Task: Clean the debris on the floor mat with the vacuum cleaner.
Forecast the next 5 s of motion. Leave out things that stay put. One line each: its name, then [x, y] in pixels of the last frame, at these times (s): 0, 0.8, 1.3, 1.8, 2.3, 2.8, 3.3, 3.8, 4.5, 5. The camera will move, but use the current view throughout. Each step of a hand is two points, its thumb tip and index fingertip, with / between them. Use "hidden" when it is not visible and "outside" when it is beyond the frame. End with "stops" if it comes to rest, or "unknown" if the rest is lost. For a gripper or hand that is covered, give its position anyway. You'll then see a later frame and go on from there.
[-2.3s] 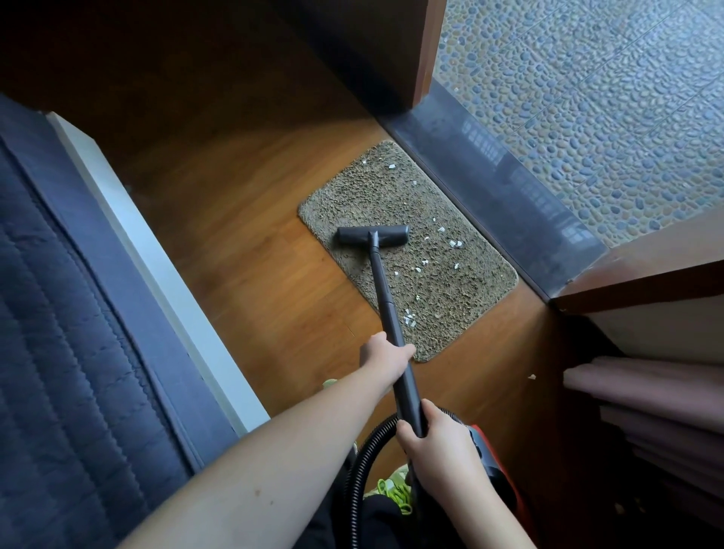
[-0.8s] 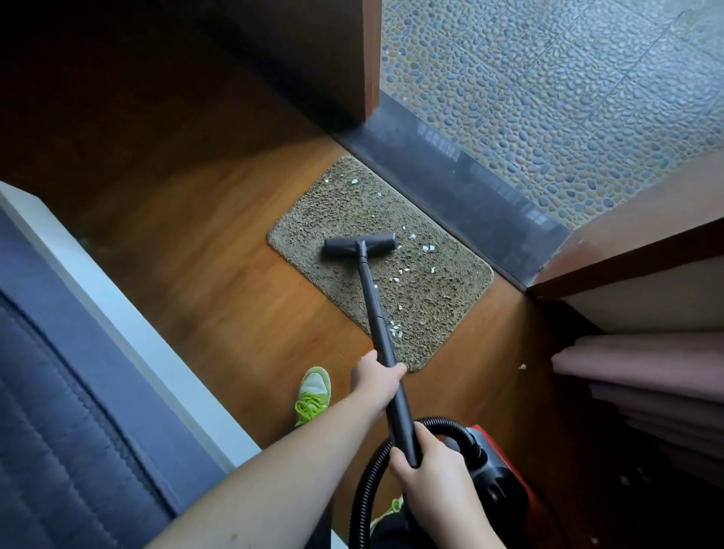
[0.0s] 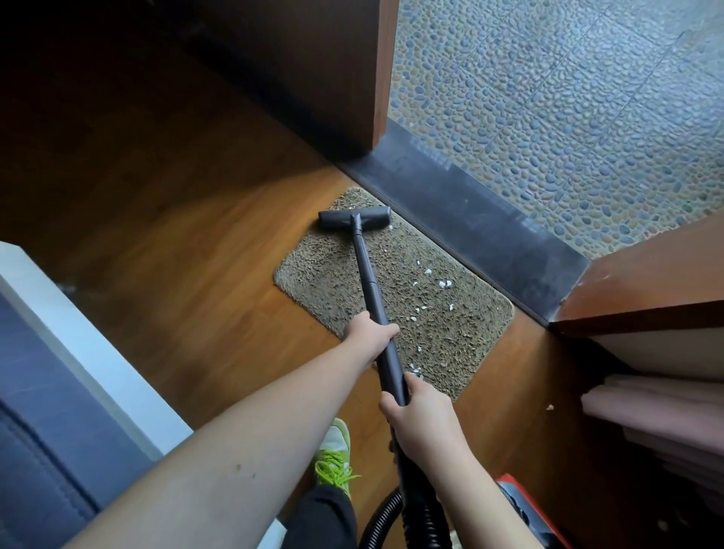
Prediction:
black vacuum wand with floor nozzle: [374, 301] [369, 285] [380, 328] [375, 314] [381, 291] [394, 335] [406, 346] [394, 308] [388, 315] [390, 352]
left hand: [398, 327]/[380, 323] [393, 309]/[376, 308] [402, 363]/[375, 344] [396, 340]/[372, 328] [401, 316]/[382, 314] [415, 367]/[388, 350] [423, 378]/[403, 364] [412, 336]/[395, 331] [410, 342]/[392, 339] [413, 381]/[386, 366]
right hand: [382, 393]/[392, 398] [376, 370]/[385, 377] [390, 440]/[398, 433] [381, 415]/[388, 419] [383, 377]/[393, 387] [408, 444]/[414, 440] [422, 460]/[429, 464] [402, 404]/[406, 409] [395, 414]/[403, 421] [404, 465]/[412, 466]

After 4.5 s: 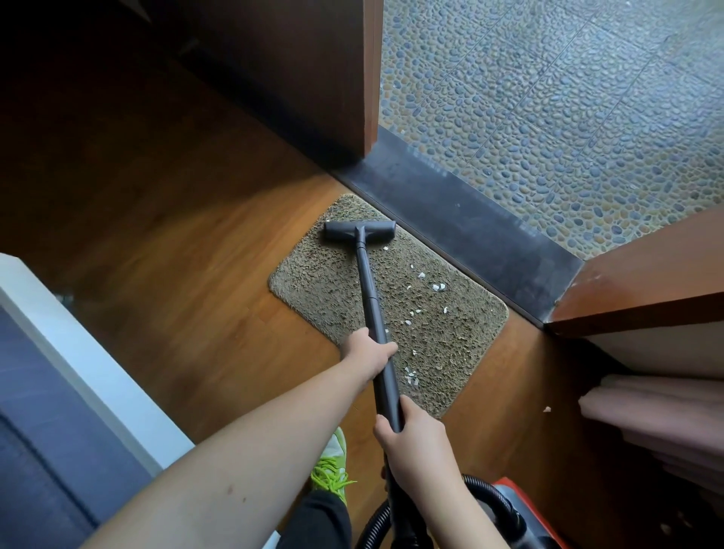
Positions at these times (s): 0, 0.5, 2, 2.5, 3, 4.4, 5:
black vacuum wand with floor nozzle: [373, 316] [376, 353] [341, 303] [365, 340] [387, 342] [408, 373] [420, 360]
left hand: [397, 343]/[380, 341] [400, 382]/[375, 368] [363, 321]/[337, 313] [388, 361]/[364, 352] [407, 369]/[389, 362] [431, 401]/[412, 394] [438, 392]/[415, 377]
right hand: [378, 414]/[387, 420] [387, 464]/[396, 466] [344, 384]/[354, 387] [378, 446]/[387, 449] [399, 455]/[403, 451] [424, 501]/[442, 508] [432, 483]/[439, 487]

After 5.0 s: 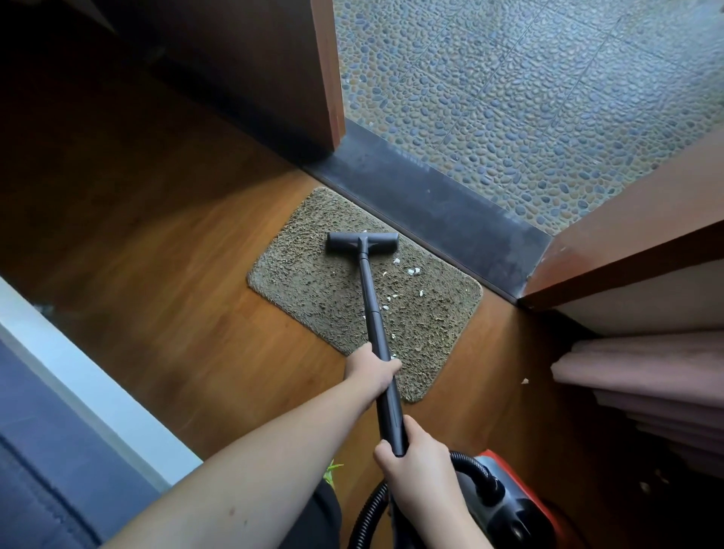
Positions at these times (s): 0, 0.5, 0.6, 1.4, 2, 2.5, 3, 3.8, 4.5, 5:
black vacuum wand with floor nozzle: [376, 328] [369, 301] [370, 304] [384, 361] [379, 349] [399, 340] [447, 370] [470, 439] [445, 428] [420, 412]
left hand: [397, 358]/[378, 348] [390, 327]/[368, 320] [391, 331]/[369, 322] [408, 393]/[379, 375] [401, 377]/[377, 364] [427, 365]/[407, 363] [468, 396]/[442, 386] [488, 469]/[456, 446] [462, 452]/[439, 441] [436, 422]/[420, 415]
right hand: [384, 435]/[391, 440] [371, 396]/[378, 399] [373, 401]/[380, 405] [396, 486]/[407, 482] [390, 463]/[401, 468] [427, 446]/[431, 450] [480, 490]/[485, 491] outside outside [414, 520]/[422, 523]

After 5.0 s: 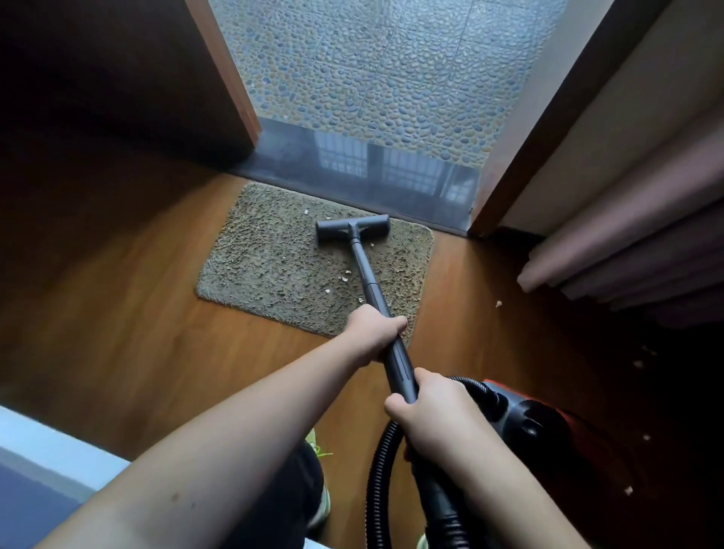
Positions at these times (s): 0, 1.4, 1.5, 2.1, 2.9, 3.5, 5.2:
black vacuum wand with floor nozzle: [378, 304] [330, 407] [333, 395] [341, 340] [359, 351] [369, 394] hidden
left hand: [403, 322]/[388, 325] [378, 419]/[363, 412] [380, 406]/[363, 399] [383, 352]/[372, 355] [407, 362]/[400, 364] [423, 404]/[414, 406] unknown
right hand: [393, 394]/[404, 397] [344, 541]/outside [345, 522]/[358, 543] [353, 442]/[366, 451] [389, 452]/[396, 466] [414, 514]/[435, 523] unknown

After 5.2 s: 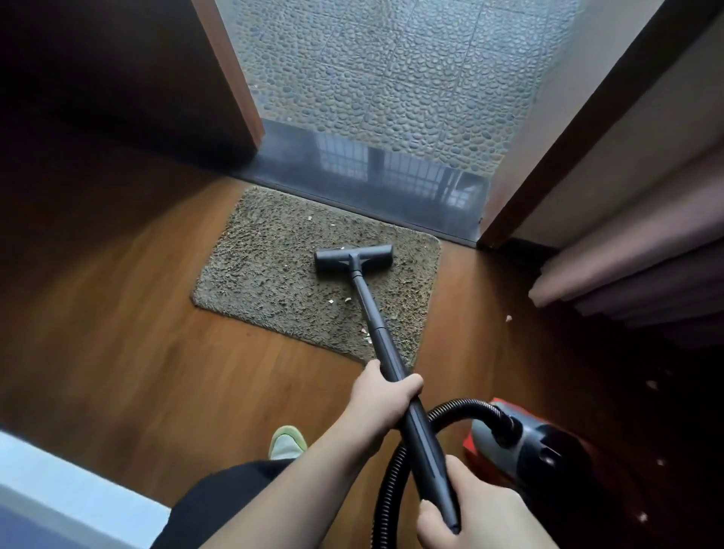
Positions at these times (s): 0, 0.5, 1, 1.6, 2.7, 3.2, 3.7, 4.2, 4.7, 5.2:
black vacuum wand with floor nozzle: hidden hidden hidden [306, 229] [244, 255] [259, 306] [240, 287] [233, 246] [248, 281] [246, 291]

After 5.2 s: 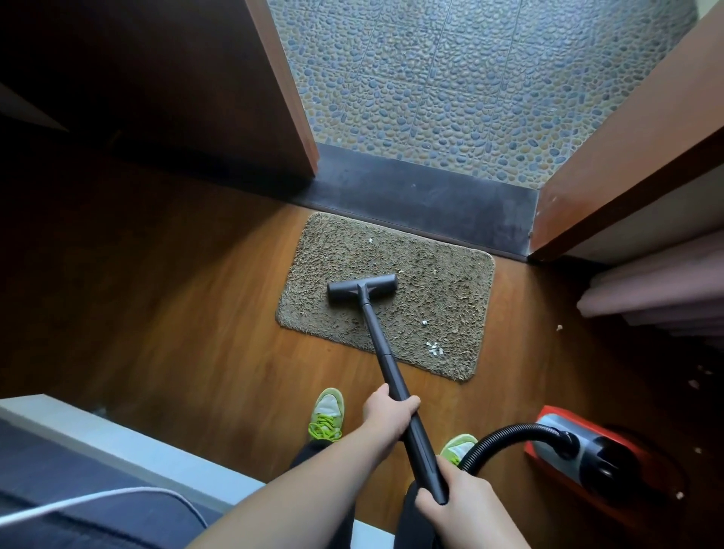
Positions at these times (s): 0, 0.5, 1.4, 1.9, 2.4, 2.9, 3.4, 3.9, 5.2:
black vacuum wand with floor nozzle: [391, 371] [380, 306] [395, 318] [413, 348] [408, 335] [394, 309] [390, 307] [393, 310] [441, 349]
left hand: [415, 395]/[384, 379] [400, 327]/[389, 324] [417, 341]/[402, 342] [432, 369]/[415, 369] [426, 360]/[411, 356] [413, 327]/[394, 327] [407, 327]/[389, 326] [412, 326]/[398, 325] [462, 375]/[440, 366]
right hand: [415, 479]/[415, 458] [390, 389]/[399, 392] [411, 402]/[422, 402] [431, 444]/[442, 444] [424, 437]/[436, 443] [400, 387]/[409, 390] [385, 385]/[403, 385] [392, 371]/[407, 354] [461, 441]/[467, 413]

